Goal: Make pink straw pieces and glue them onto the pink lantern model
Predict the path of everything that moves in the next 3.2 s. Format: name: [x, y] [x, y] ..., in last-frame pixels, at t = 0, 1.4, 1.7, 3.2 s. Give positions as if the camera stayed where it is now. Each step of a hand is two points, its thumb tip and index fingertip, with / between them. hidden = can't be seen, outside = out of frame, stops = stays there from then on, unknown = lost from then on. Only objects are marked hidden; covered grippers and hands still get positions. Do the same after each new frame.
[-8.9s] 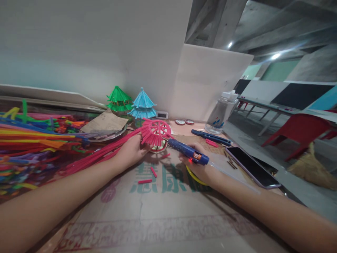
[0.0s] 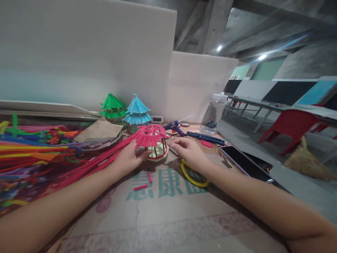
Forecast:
left hand: [152, 151]/[148, 150] [151, 150]/[148, 144] [151, 151]/[148, 145] [151, 151]/[148, 142]
right hand: [171, 143]/[170, 146] [180, 145]/[181, 148] stops

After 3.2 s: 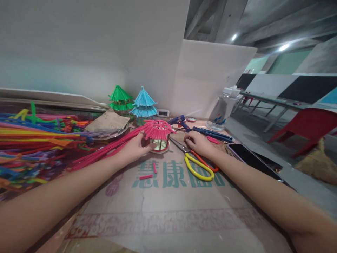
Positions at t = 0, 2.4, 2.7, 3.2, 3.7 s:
blue hot glue gun: [179, 121] [192, 150] stops
right hand: [187, 140]/[185, 141] [182, 156]/[189, 150] [182, 155]/[189, 152] stops

